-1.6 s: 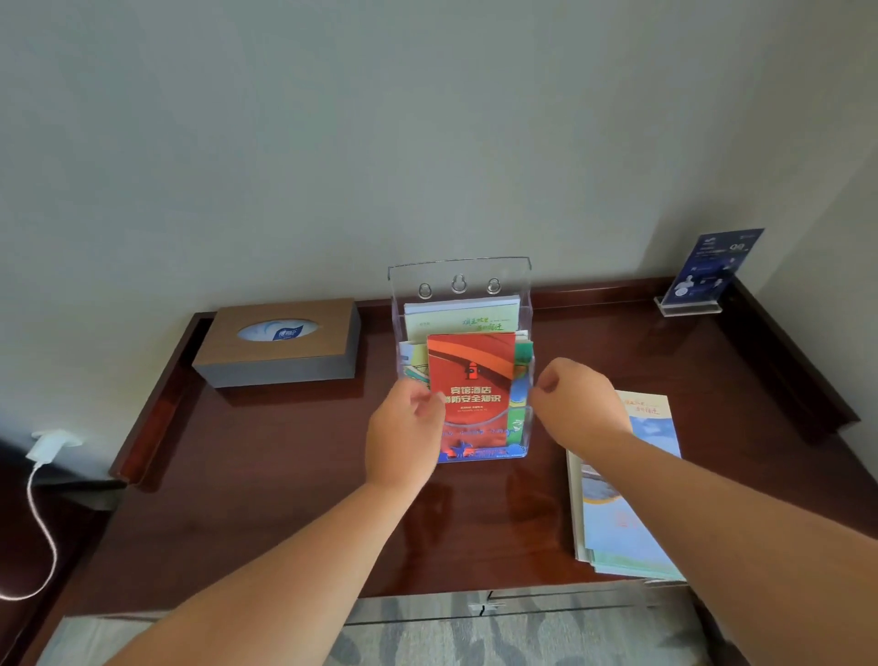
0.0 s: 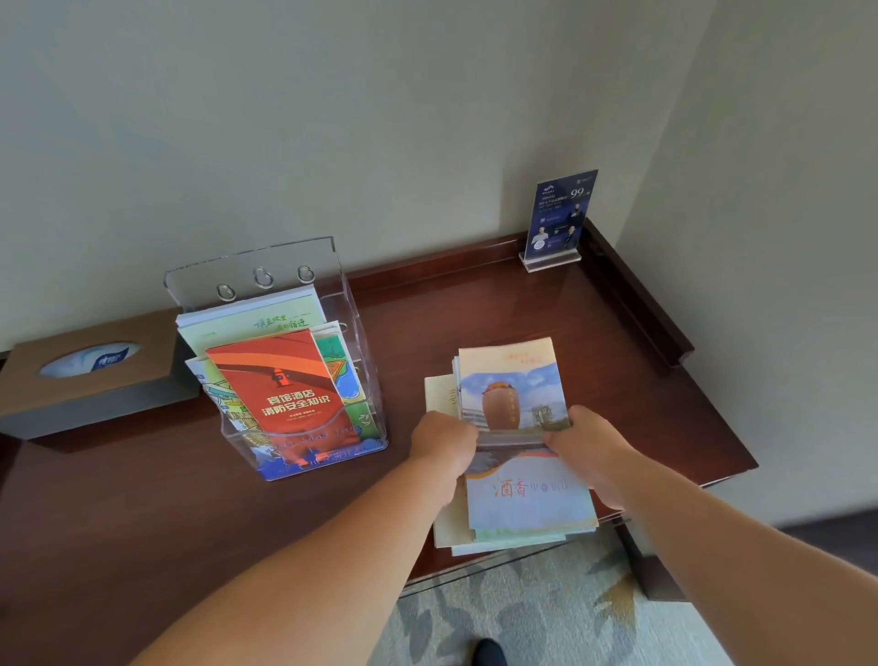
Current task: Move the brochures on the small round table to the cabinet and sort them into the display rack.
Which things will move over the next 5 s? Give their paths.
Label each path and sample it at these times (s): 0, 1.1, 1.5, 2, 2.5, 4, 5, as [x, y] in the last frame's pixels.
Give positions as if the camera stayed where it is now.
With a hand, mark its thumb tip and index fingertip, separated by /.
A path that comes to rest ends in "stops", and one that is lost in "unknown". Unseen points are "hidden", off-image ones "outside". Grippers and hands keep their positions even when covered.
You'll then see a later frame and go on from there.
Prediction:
stack of brochures with a wine jar cover: [519, 438] [511, 375] [429, 251] [152, 96] [205, 222] [254, 289] [245, 276]
stack of cream brochures with a food illustration: [444, 398] [444, 398] [444, 398] [444, 398] [444, 398] [444, 398] [490, 454]
left hand: [465, 432]/[466, 437] [469, 375]/[479, 357] [374, 255]/[380, 262] [101, 120]/[118, 127] [162, 240]/[179, 238] [170, 279]/[199, 286] [441, 440]/[433, 440]
right hand: [550, 434]/[551, 436] [542, 371]/[538, 360] [474, 232]/[475, 223] [259, 85]/[249, 77] [279, 204]/[276, 202] [317, 258]/[308, 256] [507, 421]/[518, 423]

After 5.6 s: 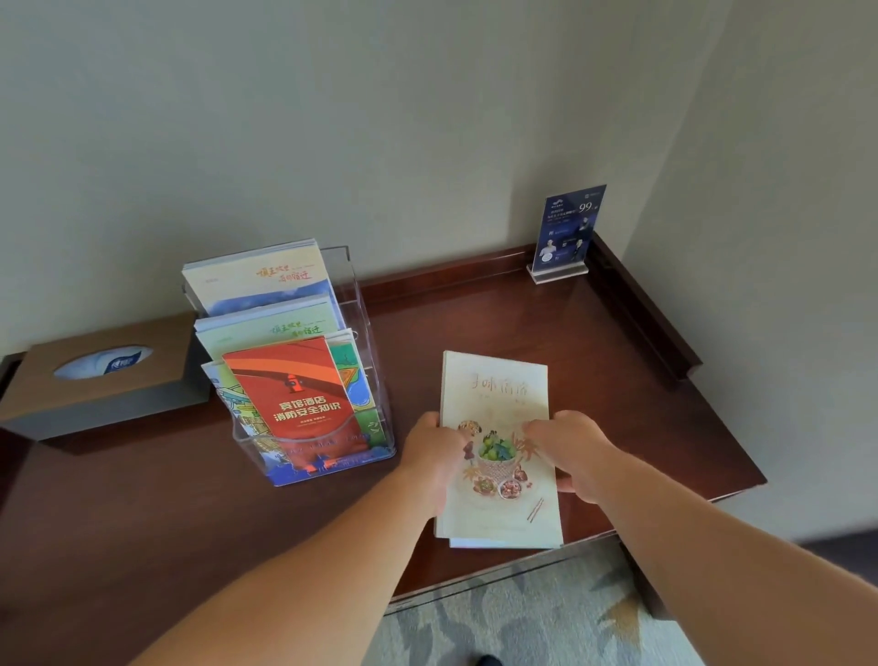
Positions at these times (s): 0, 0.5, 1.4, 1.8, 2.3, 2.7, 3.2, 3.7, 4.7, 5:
stack of cream brochures with a food illustration: [497, 448] [505, 379] [504, 388] [501, 388] [503, 387] [510, 397] [510, 417] [509, 417] [492, 376] [496, 365]
green landscape brochure: hidden hidden [511, 314] [507, 313] [518, 311] [531, 310] [568, 323] [557, 314] [509, 490] [477, 459]
left hand: [459, 437]/[463, 424] [468, 394]/[474, 351] [470, 390]/[472, 347] [468, 388]/[470, 348] [471, 387]/[473, 349] [481, 384]/[485, 349] [478, 391]/[485, 365] [476, 390]/[482, 364] [453, 353]/[463, 326] [461, 347]/[467, 320]
right hand: [528, 430]/[529, 429] [540, 365]/[550, 345] [537, 321]/[555, 300] [547, 298]/[541, 300] [553, 298]/[546, 302] [565, 285]/[558, 289] [596, 269]/[590, 266] [588, 295]/[580, 295] [563, 344]/[559, 342] [543, 325]/[528, 324]

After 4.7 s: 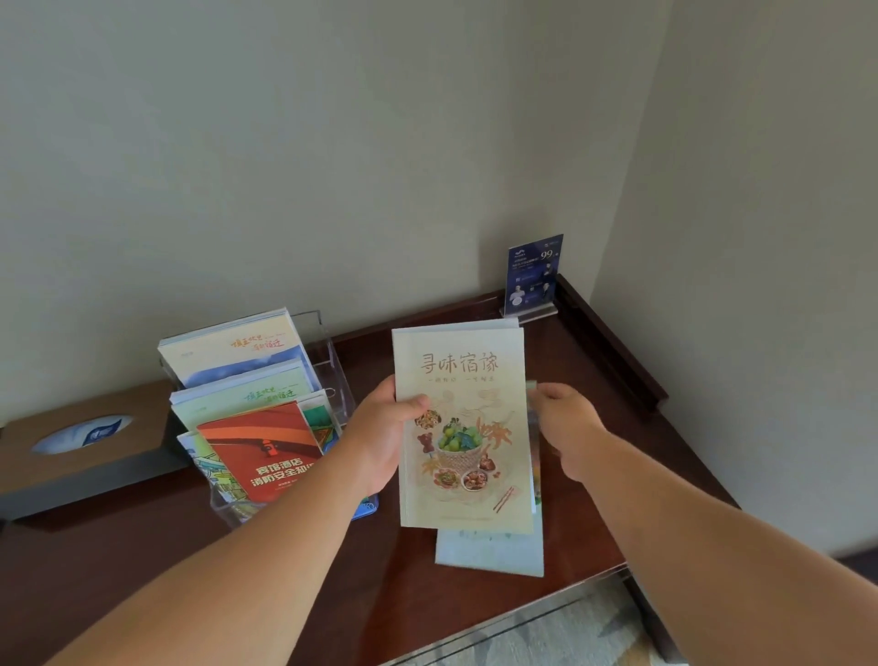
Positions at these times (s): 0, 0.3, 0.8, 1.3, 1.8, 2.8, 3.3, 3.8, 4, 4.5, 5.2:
stack of cream brochures with a food illustration: [464, 427] [467, 415] [485, 427] [475, 361] [280, 195] [196, 231] [230, 282] [225, 298] stops
green landscape brochure: [490, 541] [308, 453] stops
left hand: [426, 406]/[435, 378] [433, 400]/[438, 372] [453, 436]/[457, 397] [437, 359]/[434, 329] [226, 201]/[219, 163] [146, 232]/[143, 199] [187, 299]/[187, 275] [167, 325]/[184, 312] [172, 325]/[187, 314] [168, 318]/[184, 324] [159, 315]/[165, 317]
right hand: [533, 388]/[530, 385] [509, 374]/[496, 373] [527, 424]/[521, 407] [521, 346]/[519, 328] [341, 163]/[350, 146] [244, 196]/[251, 184] [280, 268]/[286, 266] [281, 283]/[286, 283] [291, 292]/[284, 283] [293, 288]/[291, 287] [292, 290]/[288, 289]

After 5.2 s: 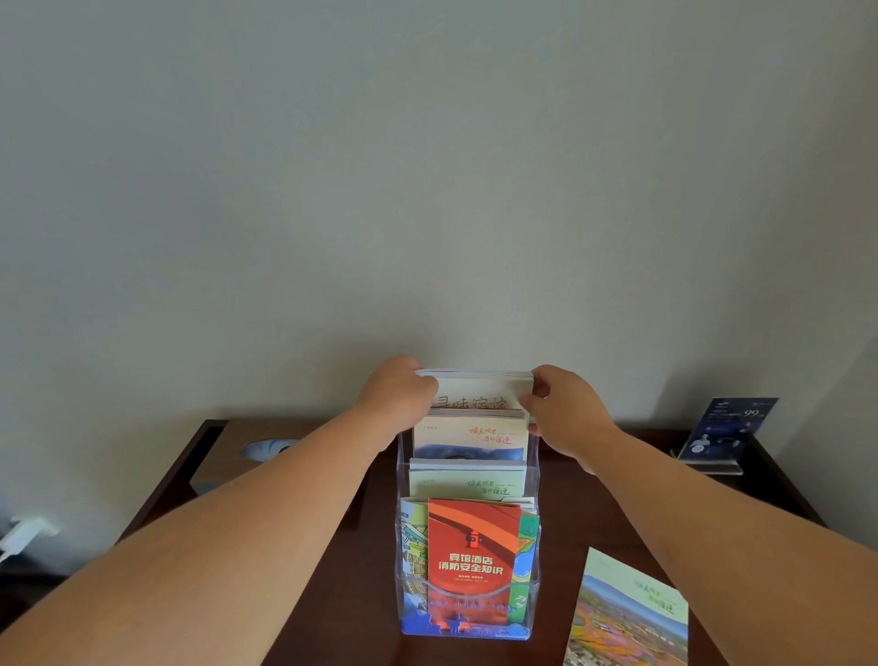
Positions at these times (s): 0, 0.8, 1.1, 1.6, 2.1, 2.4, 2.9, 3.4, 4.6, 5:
green landscape brochure: [627, 629] [627, 629] outside outside [682, 602] [666, 474] [473, 349] [473, 372] [469, 433] [469, 432]
left hand: [419, 387]/[426, 391] [645, 513]/[645, 487] [614, 627]/[603, 618] [589, 620]/[597, 628] [623, 549]/[631, 534] [598, 427]/[616, 427] [402, 317]/[418, 313] [409, 353]/[415, 360] [413, 442]/[419, 431] [417, 459]/[417, 479]
right hand: [527, 394]/[520, 391] [655, 540]/[643, 540] [672, 647]/[668, 644] [686, 663]/outside [720, 610]/[709, 607] [706, 466]/[698, 472] [528, 341]/[515, 334] [530, 365]/[519, 363] [516, 445]/[520, 432] [509, 457]/[513, 447]

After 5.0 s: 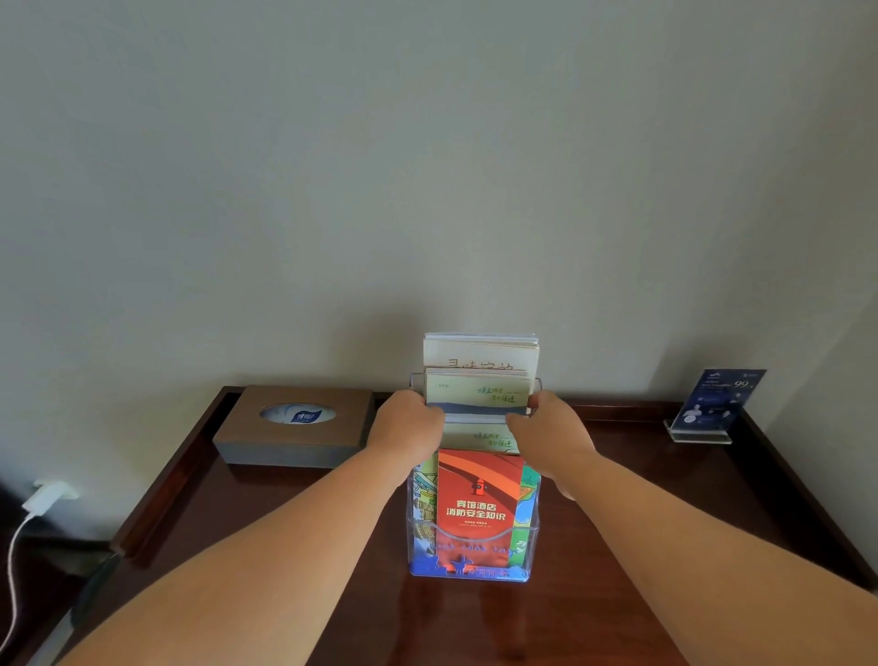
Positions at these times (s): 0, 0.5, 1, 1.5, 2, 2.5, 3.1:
stack of cream brochures with a food illustration: [480, 352] [480, 352] [480, 352] [480, 354] [517, 334] [535, 299] [535, 293]
green landscape brochure: [476, 391] [477, 392] [480, 393] [478, 396] [515, 373] [530, 336] [529, 331]
clear acrylic display rack with brochures: [473, 479] [473, 479] [473, 479] [472, 477] [509, 449] [532, 398] [532, 391]
left hand: [428, 414]/[428, 429] [430, 415]/[418, 425] [401, 413]/[405, 438] [405, 415]/[431, 448] [441, 394]/[463, 419] [467, 355]/[486, 380] [473, 350]/[491, 371]
right hand: [513, 414]/[517, 406] [511, 413]/[515, 402] [533, 419]/[540, 415] [542, 443]/[527, 456] [580, 417]/[555, 430] [591, 371]/[571, 381] [588, 364]/[566, 376]

